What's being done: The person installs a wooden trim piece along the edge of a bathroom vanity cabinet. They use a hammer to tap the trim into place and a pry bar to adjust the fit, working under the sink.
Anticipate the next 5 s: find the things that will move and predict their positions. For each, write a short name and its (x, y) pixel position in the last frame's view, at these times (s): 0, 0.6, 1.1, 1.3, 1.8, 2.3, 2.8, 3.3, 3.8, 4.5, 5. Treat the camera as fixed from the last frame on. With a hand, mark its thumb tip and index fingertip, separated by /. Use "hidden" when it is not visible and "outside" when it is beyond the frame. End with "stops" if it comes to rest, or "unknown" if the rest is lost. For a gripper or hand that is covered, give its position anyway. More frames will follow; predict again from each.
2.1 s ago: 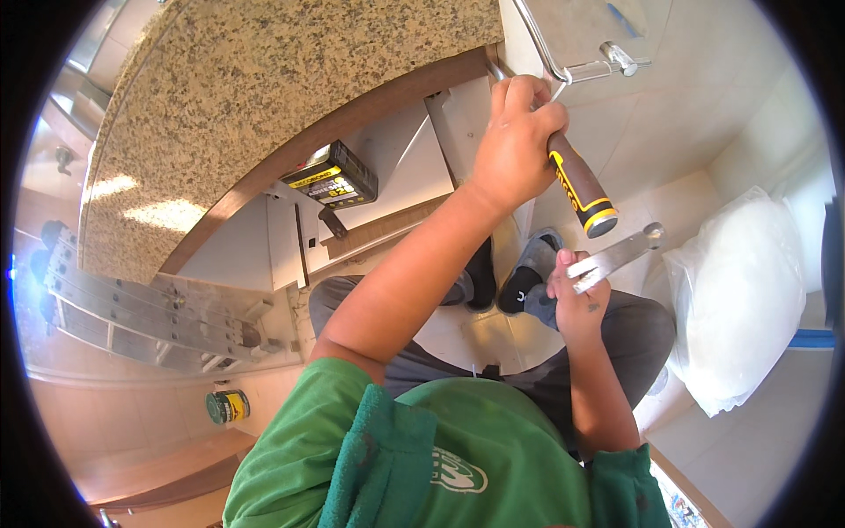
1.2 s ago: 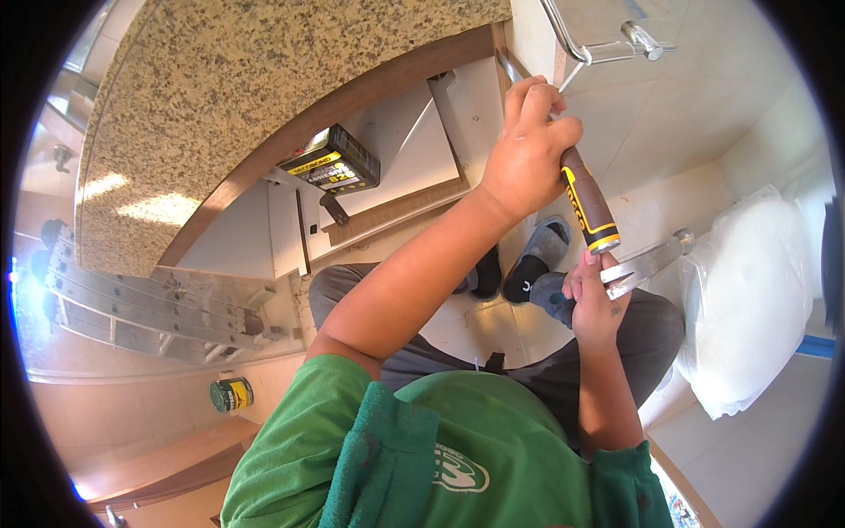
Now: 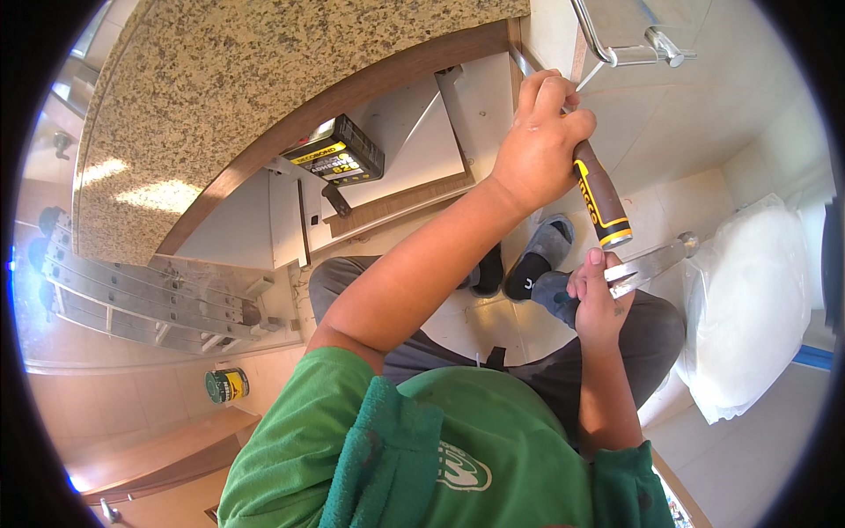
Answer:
claw hammer with teal grip: (630, 275) (628, 273) (626, 274) (627, 274) (626, 273) (626, 273) (626, 272) (626, 272) (632, 304) (606, 288) (613, 310)
right hand: (590, 254)/(583, 259) (591, 252)/(581, 261) (590, 252)/(578, 264) (591, 252)/(579, 262) (589, 252)/(581, 268) (588, 253)/(580, 266) (587, 254)/(581, 266) (588, 252)/(580, 266) (596, 265)/(582, 286) (570, 263)/(564, 283) (574, 259)/(568, 279)

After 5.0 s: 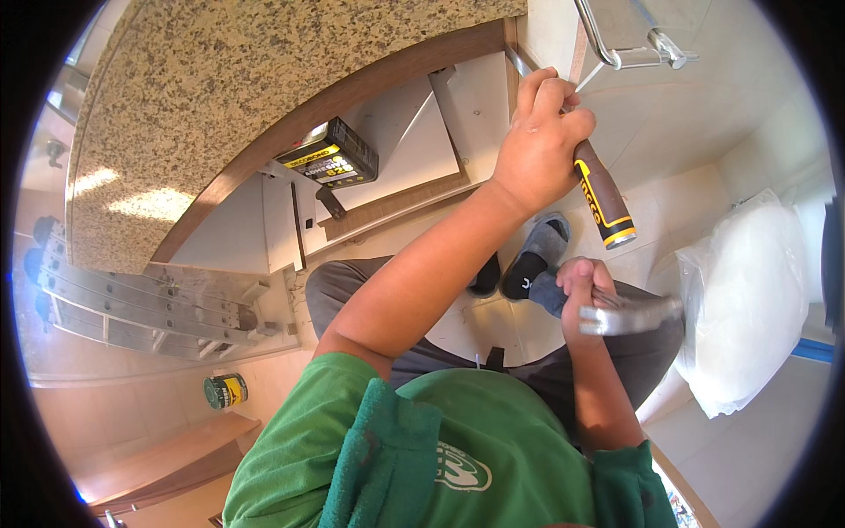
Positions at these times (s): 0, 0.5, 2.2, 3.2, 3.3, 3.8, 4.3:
chisel with brown and yellow handle: (588, 162) (587, 160) (484, 317) (502, 315) (500, 314) (483, 313) (480, 307)
claw hammer with teal grip: (613, 310) (603, 287) (482, 281) (454, 227) (455, 195) (424, 170) (417, 168)
left hand: (573, 145)/(584, 133) (574, 144)/(585, 132) (485, 307)/(488, 302) (498, 308)/(497, 303) (497, 307)/(496, 302) (485, 311)/(486, 300) (482, 308)/(483, 298)
right hand: (573, 260)/(567, 279) (565, 259)/(559, 278) (477, 346)/(499, 325) (488, 246)/(495, 239) (478, 211)/(484, 206) (438, 188)/(437, 174) (433, 183)/(431, 163)

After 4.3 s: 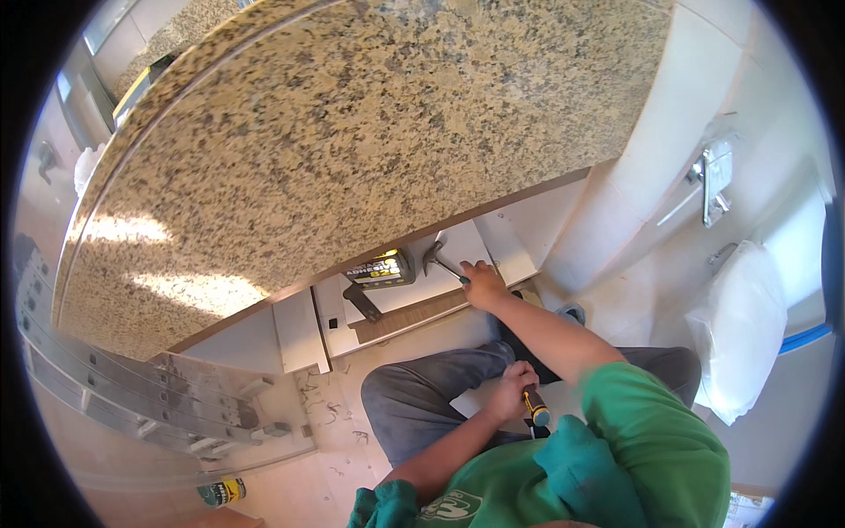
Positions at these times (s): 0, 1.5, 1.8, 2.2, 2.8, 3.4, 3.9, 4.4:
chisel with brown and yellow handle: (531, 395) (578, 296) (568, 273) (574, 271) (578, 286) (621, 279) (636, 270) (639, 267)
claw hammer with teal grip: (454, 271) (472, 275) stops
left hand: (532, 395)/(534, 386) (569, 272)/(555, 253) (579, 214)/(565, 212) (578, 205)/(573, 209) (597, 214)/(583, 223) (621, 227)/(576, 203) (628, 220)/(607, 200) (627, 215)/(614, 201)
right hand: (472, 286)/(467, 265) (569, 318)/(572, 316) (561, 290)/(563, 289) (561, 288)/(559, 290) (560, 315)/(560, 310) (624, 309)/(617, 291) (647, 298)/(635, 280) (651, 290)/(638, 272)

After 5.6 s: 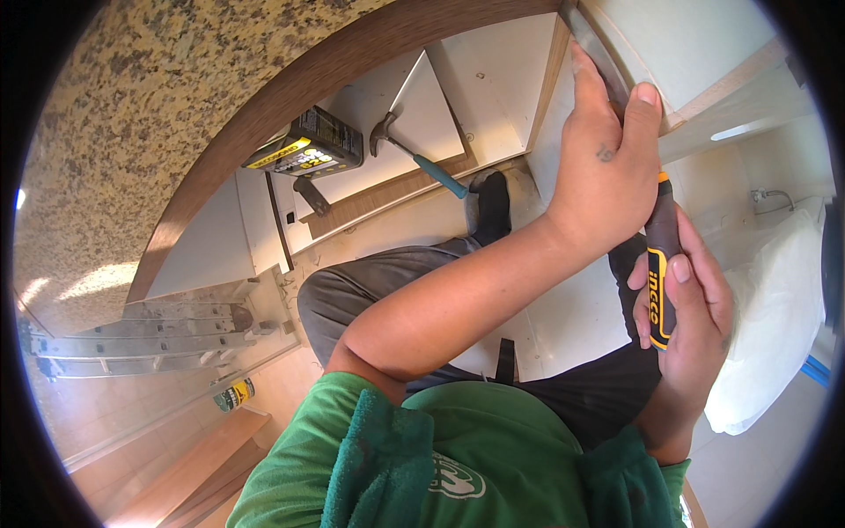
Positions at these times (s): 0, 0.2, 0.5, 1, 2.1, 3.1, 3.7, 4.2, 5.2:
chisel with brown and yellow handle: (663, 198) (665, 199) (665, 199) (662, 200) (677, 189) (663, 186) (661, 180) (617, 204) (651, 181)
left hand: (649, 88)/(632, 75) (649, 87)/(638, 87) (647, 85)/(641, 91) (641, 87)/(631, 92) (644, 75)/(630, 85) (632, 75)/(616, 82) (634, 71)/(627, 80) (619, 104)/(602, 85) (618, 76)/(623, 102)
right hand: (682, 252)/(665, 205) (684, 251)/(667, 205) (684, 252)/(670, 205) (673, 251)/(660, 204) (698, 247)/(674, 195) (688, 245)/(658, 164) (678, 240)/(660, 161) (628, 258)/(615, 196) (677, 244)/(642, 186)

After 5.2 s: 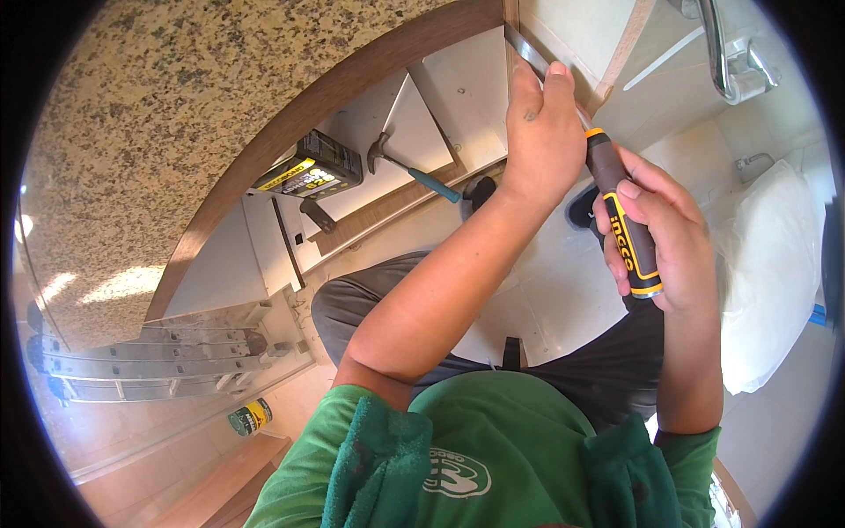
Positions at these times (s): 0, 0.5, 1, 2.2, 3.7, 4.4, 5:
chisel with brown and yellow handle: (599, 145) (605, 143) (595, 134) (583, 150) (601, 259) (589, 263) (588, 265)
left hand: (557, 66)/(568, 87) (559, 66)/(570, 86) (550, 58)/(562, 76) (547, 74)/(557, 84) (504, 32)/(501, 39) (501, 25)/(490, 37) (501, 36)/(499, 42)
right hand: (628, 188)/(595, 152) (632, 186)/(602, 150) (622, 174)/(592, 165) (605, 189)/(573, 157) (607, 292)/(605, 253) (594, 295)/(594, 257) (592, 299)/(592, 258)

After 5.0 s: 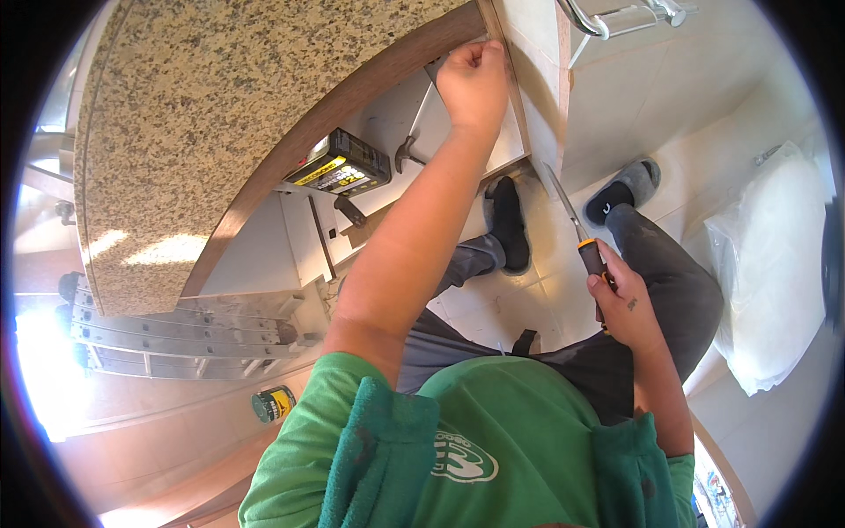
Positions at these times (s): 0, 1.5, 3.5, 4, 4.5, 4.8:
chisel with brown and yellow handle: (589, 249) (589, 248) (594, 254) (600, 257) (606, 256) (606, 250)
left hand: (492, 43)/(493, 49) (472, 27)/(481, 33) (475, 69)/outside (456, 78)/(415, 3) (461, 73)/outside (458, 77)/outside
right hand: (593, 281)/(594, 243) (593, 280)/(599, 247) (604, 294)/(605, 252) (610, 300)/(612, 252) (615, 299)/(618, 251) (615, 291)/(616, 250)

